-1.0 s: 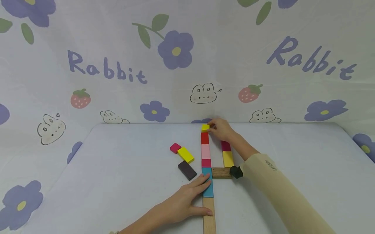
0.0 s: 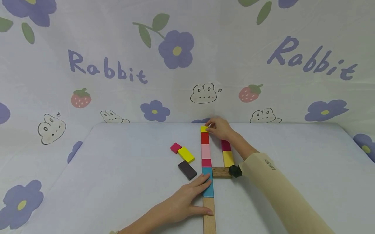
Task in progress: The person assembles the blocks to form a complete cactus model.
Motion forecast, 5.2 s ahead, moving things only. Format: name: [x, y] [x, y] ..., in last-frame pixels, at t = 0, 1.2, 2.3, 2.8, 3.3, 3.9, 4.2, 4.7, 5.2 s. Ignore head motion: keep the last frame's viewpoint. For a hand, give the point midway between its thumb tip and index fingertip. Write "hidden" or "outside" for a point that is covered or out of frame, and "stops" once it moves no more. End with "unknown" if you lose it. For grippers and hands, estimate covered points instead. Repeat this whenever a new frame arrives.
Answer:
right hand: [208, 128] [209, 126] [222, 127] [226, 140] [224, 148] [224, 154] unknown

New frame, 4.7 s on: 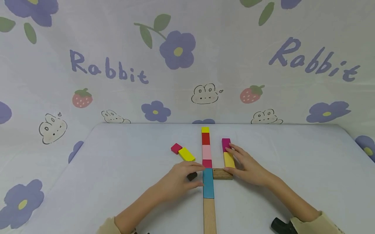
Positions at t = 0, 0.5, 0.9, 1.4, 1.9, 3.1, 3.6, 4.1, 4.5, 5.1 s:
dark brown rectangular block: [191, 175] [188, 171] [188, 171] [189, 165] [189, 158] [193, 156] stops
bright yellow rectangular block: [187, 155] [187, 155] [187, 155] [186, 151] [186, 145] stops
small magenta square block: [176, 148] [176, 148] [176, 148] [175, 145] [172, 143] [171, 142] [171, 142] [171, 142] [171, 142] hidden
left hand: [206, 172] [195, 167] [194, 167] [194, 162] [195, 155] [199, 152] [199, 153] [199, 153] [199, 151] [192, 140]

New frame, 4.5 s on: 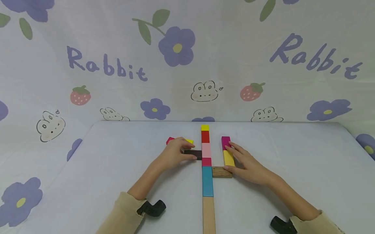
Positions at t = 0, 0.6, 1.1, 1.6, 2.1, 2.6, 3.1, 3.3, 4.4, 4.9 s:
left hand: [198, 149] [191, 138] [191, 138] [192, 134] [193, 135] [191, 136] [190, 136] [190, 137] [185, 131] [171, 131]

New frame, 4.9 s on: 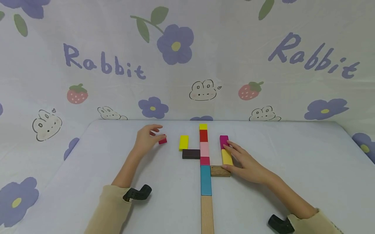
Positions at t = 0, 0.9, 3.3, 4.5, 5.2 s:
small magenta square block: [162, 140] [163, 138] [185, 130] stops
left hand: [169, 130] [167, 136] [188, 128] stops

